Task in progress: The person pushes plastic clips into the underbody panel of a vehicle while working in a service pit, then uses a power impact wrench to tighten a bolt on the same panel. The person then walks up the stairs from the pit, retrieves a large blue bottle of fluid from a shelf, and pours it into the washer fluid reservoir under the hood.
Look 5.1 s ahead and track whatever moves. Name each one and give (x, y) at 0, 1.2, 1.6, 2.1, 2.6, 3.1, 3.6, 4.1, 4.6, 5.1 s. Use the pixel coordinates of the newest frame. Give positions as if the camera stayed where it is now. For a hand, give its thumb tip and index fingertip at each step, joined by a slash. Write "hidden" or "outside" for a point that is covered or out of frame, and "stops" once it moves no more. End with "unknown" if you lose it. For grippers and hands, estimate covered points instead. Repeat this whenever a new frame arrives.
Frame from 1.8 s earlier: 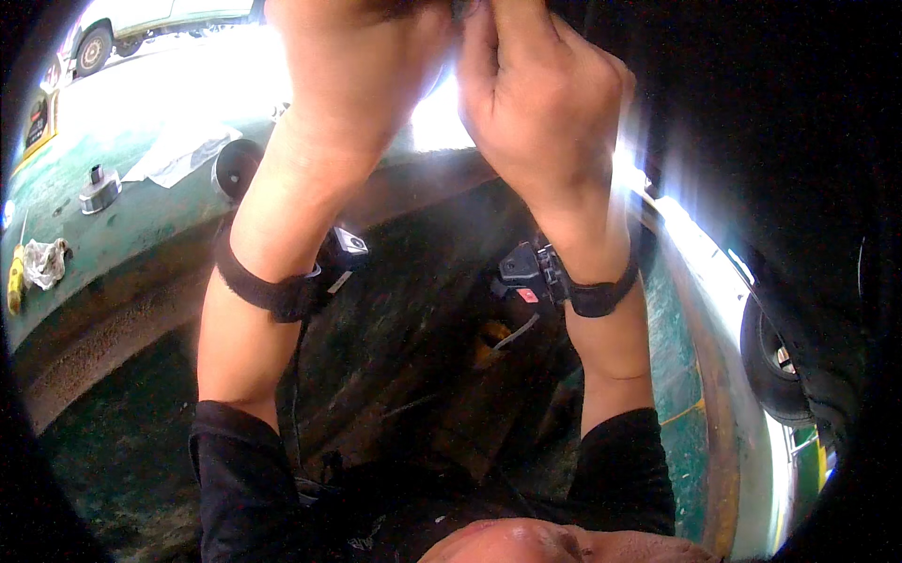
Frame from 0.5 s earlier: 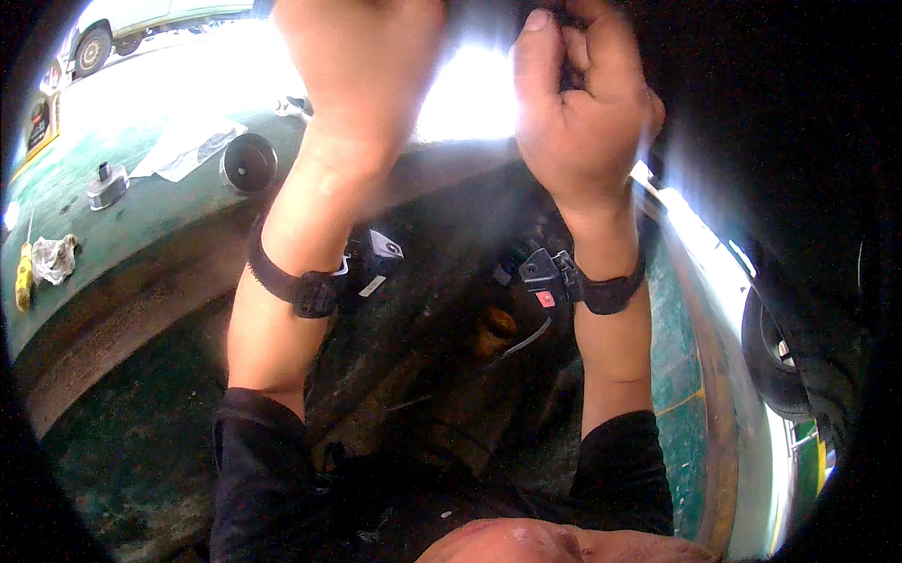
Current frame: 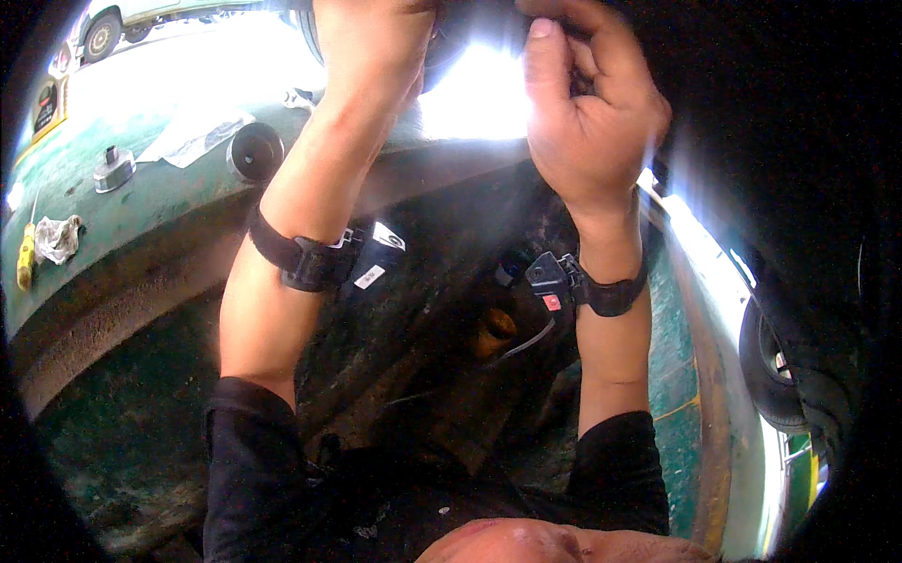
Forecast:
small black plastic push clip: hidden hidden hidden hidden (606, 473) (804, 460) hidden hidden hidden hidden
left hand: outside (432, 410)/(433, 400) (472, 435)/(474, 429) (509, 444)/(511, 443) (604, 475)/(596, 483) (775, 418)/(774, 408) (816, 391)/(825, 372) (820, 399)/(827, 384) stops
right hand: (546, 29)/(542, 9) (438, 387)/(422, 385) (492, 434)/(495, 431) (527, 451)/(524, 454) (608, 485)/(607, 481) (805, 468)/(804, 457) unknown

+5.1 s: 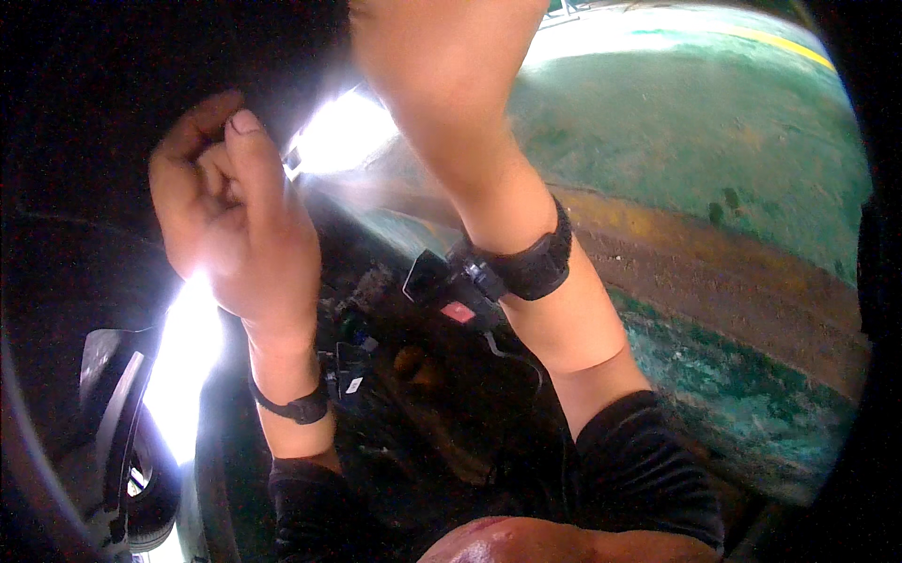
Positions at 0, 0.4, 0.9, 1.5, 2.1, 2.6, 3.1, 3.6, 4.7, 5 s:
left hand: (239, 120)/(228, 110) (240, 118)/(230, 104) (239, 130)/(225, 117) (245, 119)/(234, 105) (257, 122)/(246, 107) (260, 115)/(246, 100) (263, 113)/(254, 99) (332, 257)/(327, 240) (388, 407)/(386, 405) (381, 388)/(382, 392)
right hand: outside outside outside outside outside outside outside (350, 197)/(399, 225) (391, 401)/(393, 402) (385, 383)/(390, 386)

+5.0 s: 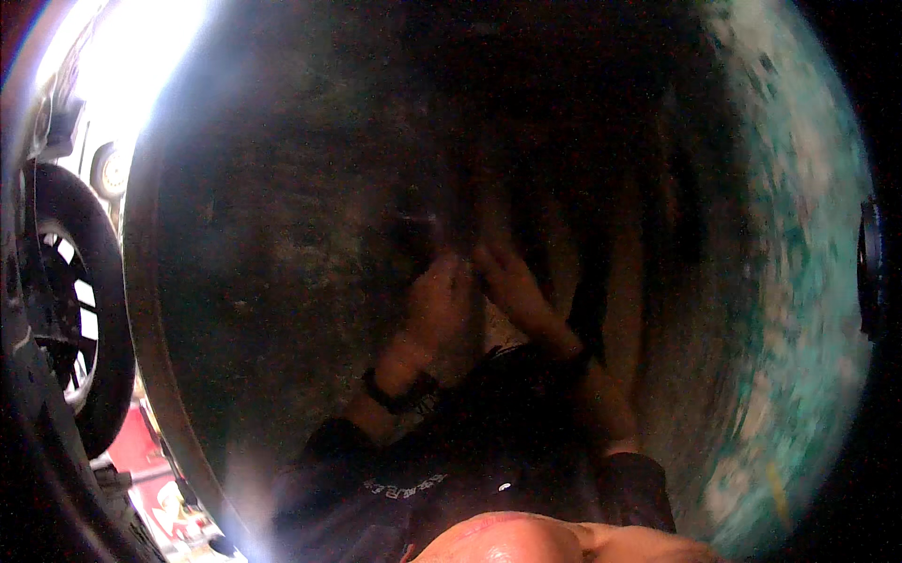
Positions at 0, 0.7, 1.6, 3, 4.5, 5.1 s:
left hand: (465, 268)/(462, 256) (442, 185)/(434, 183) (509, 199)/(505, 189) (570, 255)/(569, 238) unknown
right hand: (476, 248)/(479, 233) (428, 147)/(432, 154) (494, 185)/(507, 188) (554, 215)/(551, 219) unknown

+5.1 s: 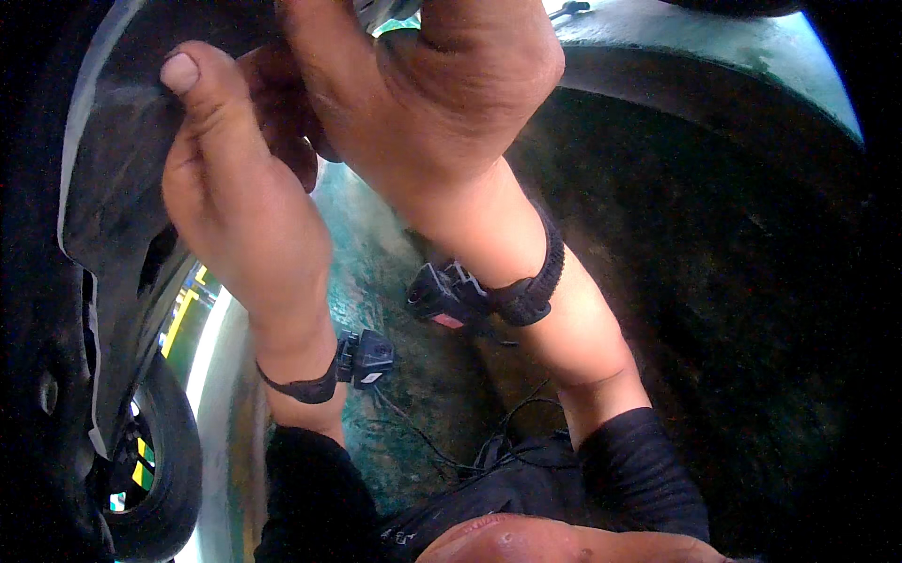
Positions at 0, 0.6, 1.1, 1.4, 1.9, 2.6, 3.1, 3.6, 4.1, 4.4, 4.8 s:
left hand: (170, 53)/(311, 62) (241, 49)/(320, 87) (280, 66)/(315, 81) (264, 43)/(314, 39) (271, 26)/(317, 29) outside/(352, 9) outside/(361, 9) outside outside (356, 34)/outside (386, 21)/outside

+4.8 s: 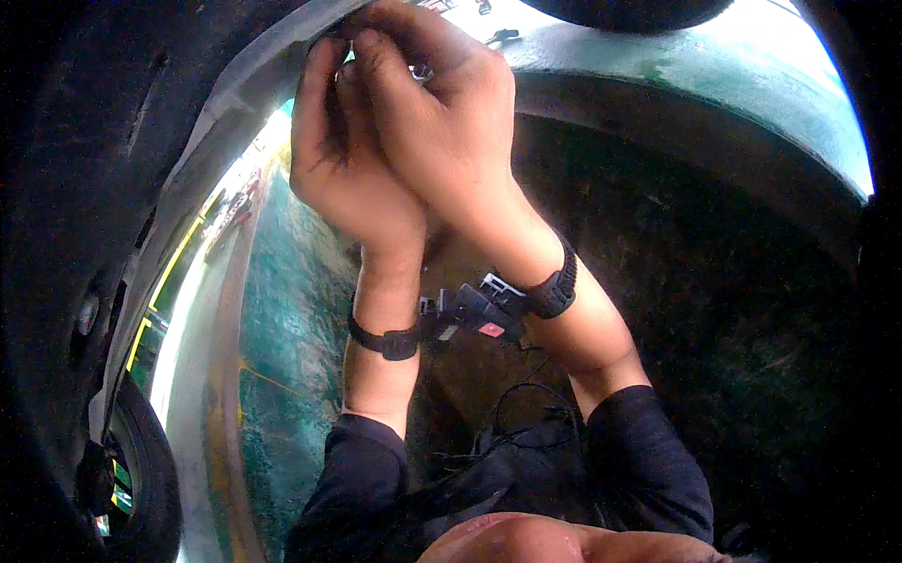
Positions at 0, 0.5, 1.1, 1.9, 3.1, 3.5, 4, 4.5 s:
left hand: (366, 77)/(334, 45) (324, 56)/(361, 28) (335, 49)/(361, 31) (337, 61)/(369, 44) (317, 58)/(350, 35) (320, 62)/(354, 34) (324, 44)/(358, 30) (342, 78)/(338, 49)
right hand: (379, 38)/(370, 19) (375, 66)/(373, 26) (371, 88)/(364, 6) (385, 103)/(376, 31) (387, 98)/(365, 24) (394, 106)/(358, 29) (401, 85)/(382, 26) (341, 47)/(358, 38)

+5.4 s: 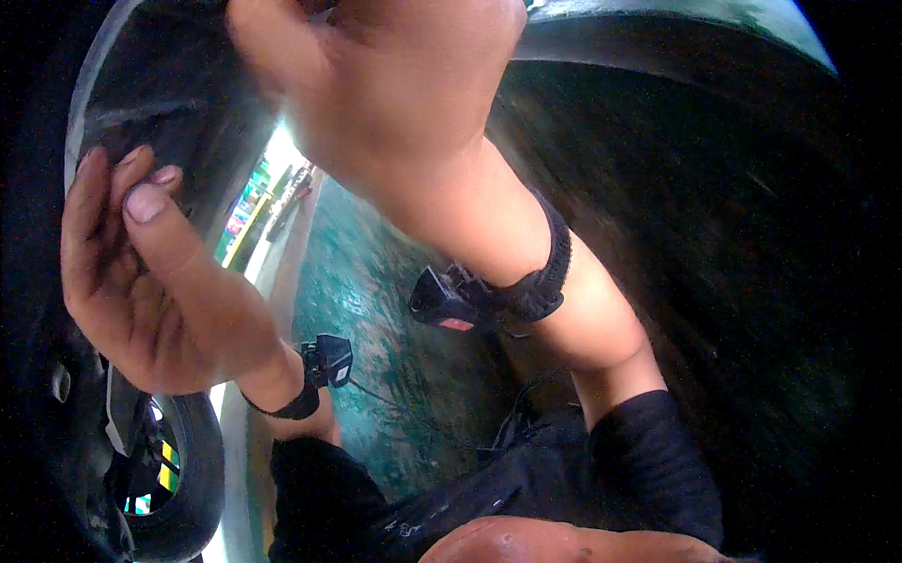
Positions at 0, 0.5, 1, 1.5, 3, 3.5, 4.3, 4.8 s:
left hand: (131, 183)/(97, 161) (88, 280)/(64, 220) (85, 299)/(64, 225) (101, 280)/(78, 212) (141, 238)/(125, 179) (282, 185)/(263, 143) (309, 237)/(259, 206) (352, 352)/(337, 342)
right hand: outside (264, 5)/outside (268, 17)/outside (270, 26)/outside (326, 50)/(346, 57) (324, 54)/(339, 44) (307, 133)/(320, 107) (310, 125)/(334, 139)

